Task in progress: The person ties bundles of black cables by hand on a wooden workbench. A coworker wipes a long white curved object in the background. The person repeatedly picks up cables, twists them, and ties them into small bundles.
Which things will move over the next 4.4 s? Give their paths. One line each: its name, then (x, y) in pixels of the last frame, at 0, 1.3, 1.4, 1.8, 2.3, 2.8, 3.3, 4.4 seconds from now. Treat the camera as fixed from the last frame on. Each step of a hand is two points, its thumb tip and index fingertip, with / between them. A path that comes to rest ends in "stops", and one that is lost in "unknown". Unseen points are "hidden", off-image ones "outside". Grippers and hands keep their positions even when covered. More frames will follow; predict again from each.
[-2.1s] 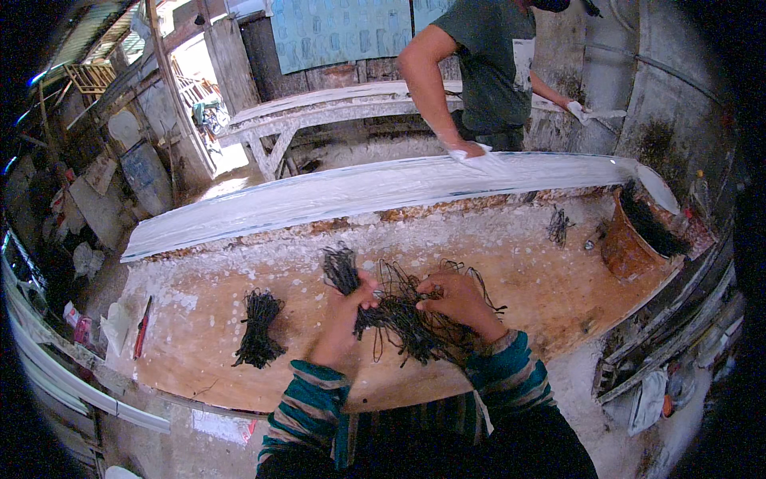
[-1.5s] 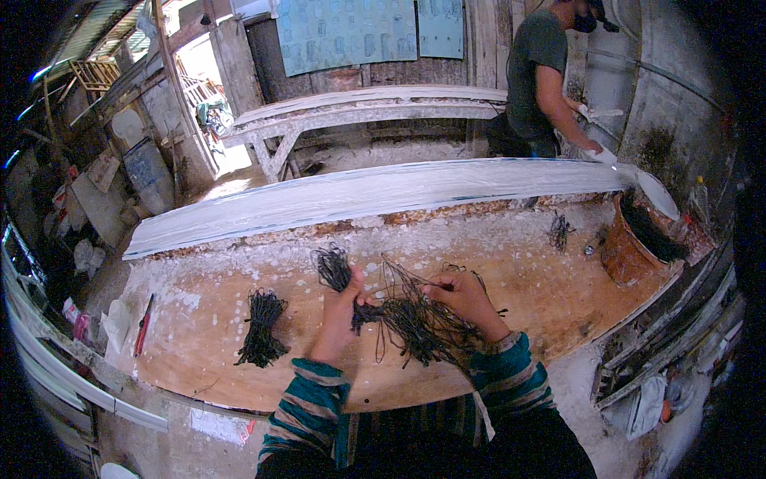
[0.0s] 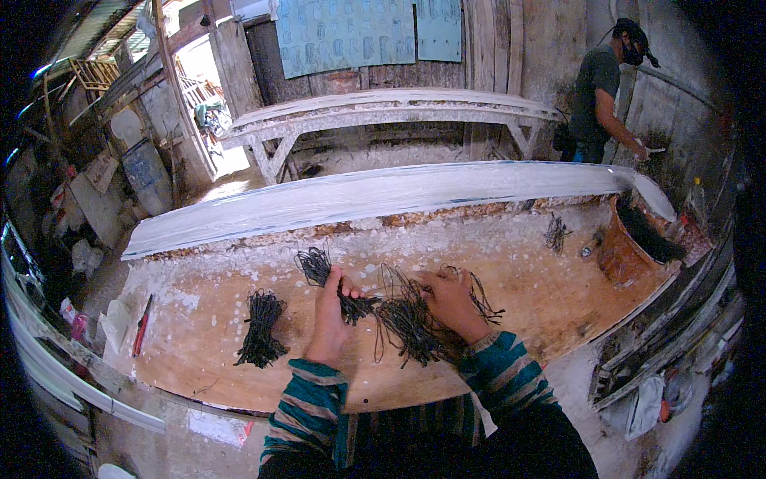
bundle of black cable loops: (334, 285) (372, 299) (367, 294) (331, 285) (339, 287) (368, 294) (391, 305) (341, 280)
left hand: (334, 266)/(342, 281) (380, 285)/(383, 287) (374, 279)/(378, 281) (331, 268)/(339, 270) (341, 269)/(349, 272) (378, 283)/(386, 284) (409, 309)/(409, 298) (348, 272)/(352, 261)
right hand: (427, 294)/(423, 277) (400, 318)/(396, 314) (410, 307)/(407, 305) (460, 272)/(460, 263) (452, 276)/(448, 268) (445, 276)/(441, 269) (416, 305)/(403, 287) (427, 294)/(421, 287)

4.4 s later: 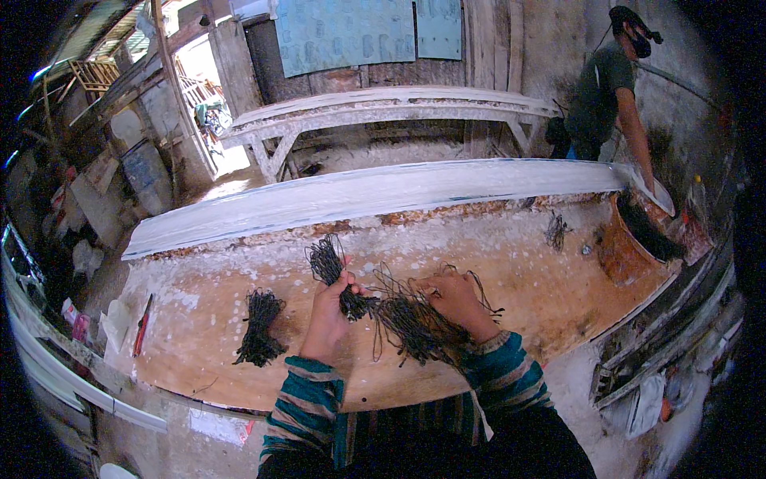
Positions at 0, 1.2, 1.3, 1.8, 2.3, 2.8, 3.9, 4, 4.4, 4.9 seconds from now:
bundle of black cable loops: (339, 279) (367, 297) (365, 295) (367, 292) (374, 295) (405, 314) (343, 283) (351, 286) (378, 295) (384, 300)
single black cable loop: hidden hidden hidden hidden hidden hidden (406, 269) (403, 263) (388, 273) (393, 276)
left hand: (345, 271)/(349, 260) (378, 287)/(380, 280) (373, 284)/(378, 280) (371, 278)/(377, 284) (387, 290)/(395, 283) (423, 315)/(425, 314) (353, 273)/(358, 265) (362, 275)/(366, 267) (390, 288)/(394, 281) (402, 301)/(404, 290)
right hand: (426, 293)/(419, 286) (405, 309)/(395, 299) (405, 310)/(395, 298) (402, 315)/(401, 309) (439, 270)/(441, 269) (421, 287)/(425, 283) (418, 291)/(419, 277) (418, 288)/(417, 273) (407, 300)/(401, 289) (405, 302)/(400, 300)

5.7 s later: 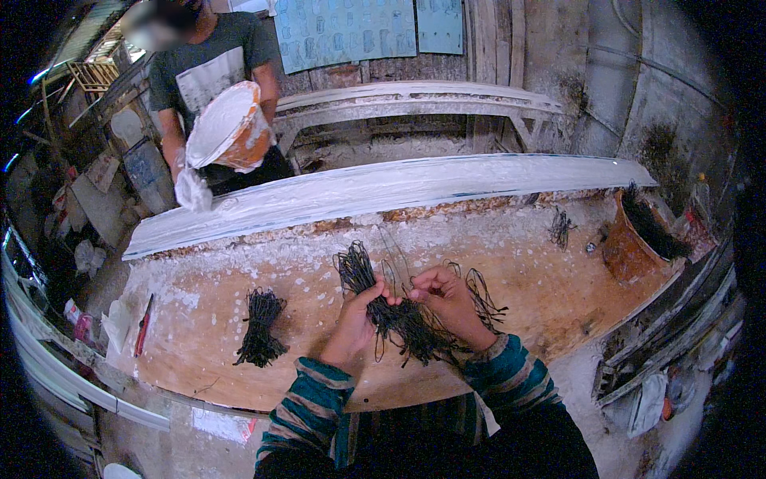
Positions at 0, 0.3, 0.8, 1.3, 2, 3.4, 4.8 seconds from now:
bundle of black cable loops: (366, 289) (373, 293) (369, 293) (318, 275) (370, 292) (355, 285) (324, 279)
left hand: (380, 284)/(381, 280) (386, 289)/(384, 282) (383, 287)/(381, 279) (314, 261)/(320, 251) (383, 287)/(390, 276) (364, 277)/(369, 268) (321, 265)/(327, 264)
right hand: (413, 293)/(415, 285) (405, 305)/(405, 299) (401, 313)/(397, 308) (412, 326)/(411, 307) (427, 284)/(428, 263) (426, 287)/(425, 283) (424, 287)/(428, 283)

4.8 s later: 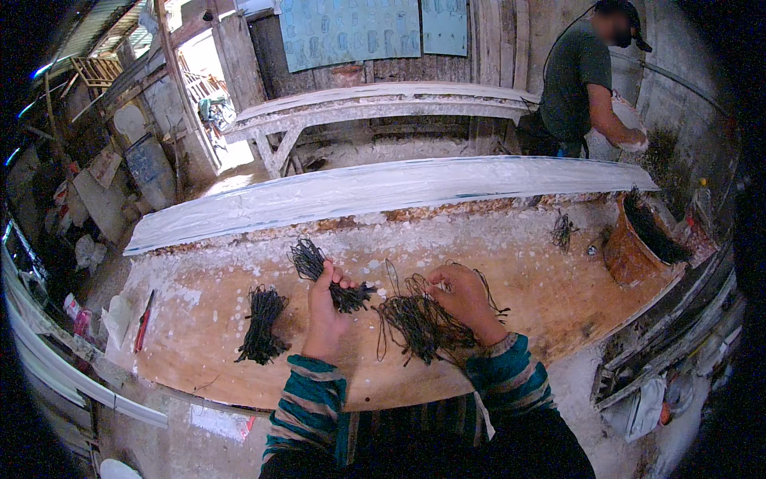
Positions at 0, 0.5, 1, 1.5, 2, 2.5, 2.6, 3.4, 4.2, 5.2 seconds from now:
bundle of black cable loops: (328, 277) (332, 277) (366, 287) (398, 305) (400, 307) (335, 278) (337, 277) (374, 290) (387, 297) (358, 283)
left hand: (325, 263)/(331, 262) (331, 262)/(336, 263) (373, 275)/(383, 276) (411, 304)/(413, 305) (416, 308)/(418, 304) (336, 265)/(343, 261) (338, 264)/(346, 262) (385, 281)/(388, 278) (399, 291)/(404, 288) (373, 281)/(370, 268)
right hand: (427, 287)/(431, 283) (415, 313)/(423, 303) (425, 288)/(426, 293) (414, 296)/(414, 302) (419, 291)/(418, 298) (424, 300)/(432, 290) (417, 307)/(425, 299) (428, 279)/(431, 281) (413, 299)/(415, 303) (423, 303)/(423, 301)

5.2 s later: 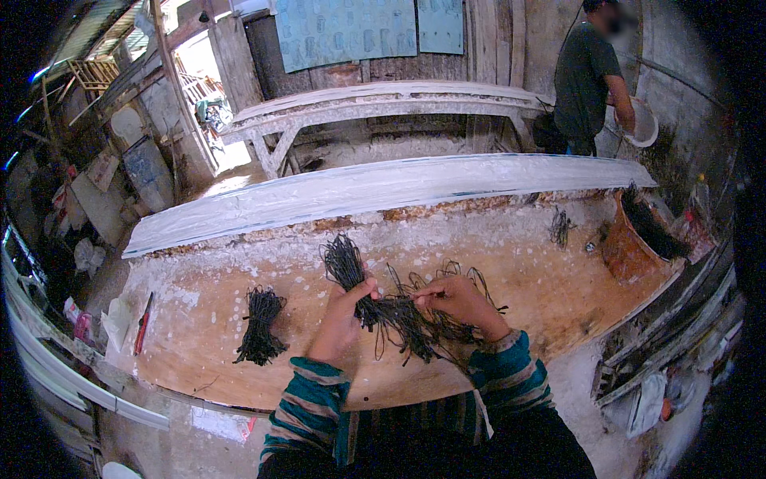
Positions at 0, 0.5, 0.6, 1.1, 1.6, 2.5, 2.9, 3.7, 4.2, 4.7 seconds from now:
bundle of black cable loops: (354, 283) (357, 283) (361, 282) (377, 291) (347, 279) (405, 311) (333, 282) (352, 283) (362, 286) (366, 289)
single black cable loop: (405, 297) (410, 265) (407, 262) hidden hidden hidden hidden hidden hidden hidden
single black cable loop: hidden hidden hidden hidden hidden hidden hidden (403, 256) (427, 247) (460, 242)
left hand: (370, 281)/(366, 268) (365, 277)/(368, 263) (370, 277)/(373, 265) (390, 286)/(387, 276) (350, 268)/(353, 268) (418, 312)/(416, 316) (340, 265)/(342, 286) (359, 271)/(364, 277) (372, 277)/(377, 276) (377, 280)/(380, 275)
right hand: (420, 302)/(420, 300) (428, 277)/(428, 278) (427, 276)/(426, 279) (402, 307)/(402, 306) (409, 302)/(406, 295) (420, 293)/(421, 289) (405, 305)/(404, 291) (415, 294)/(418, 282) (420, 282)/(424, 276) (442, 265)/(449, 269)

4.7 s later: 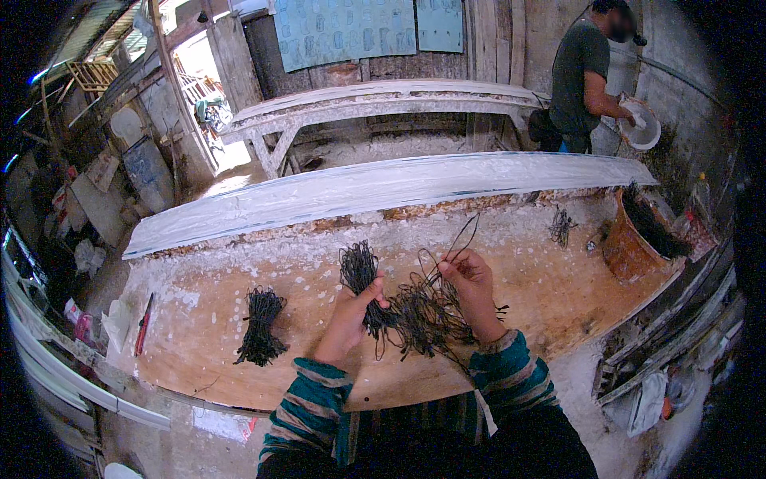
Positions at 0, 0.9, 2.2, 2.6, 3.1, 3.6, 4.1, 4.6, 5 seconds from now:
bundle of black cable loops: (366, 289) (398, 305) (407, 319) (370, 291) (387, 299) (391, 301) (336, 278) (342, 280) (371, 290)
single black cable loop: (460, 242) (463, 267) (459, 263) hidden hidden hidden hidden hidden hidden
left hand: (377, 280)/(380, 275) (417, 310)/(412, 293) (422, 323)/(421, 313) (383, 285)/(386, 285) (414, 305)/(402, 289) (402, 305)/(399, 288) (342, 277)/(341, 263) (351, 280)/(352, 266) (380, 287)/(384, 276)
right hand: (442, 265)/(449, 269) (427, 279)/(433, 277) (431, 283)/(433, 284) (419, 293)/(418, 295) (402, 320)/(407, 312) (403, 319)/(408, 308) (468, 284)/(478, 278) (462, 285)/(465, 280) (434, 279)/(438, 273)

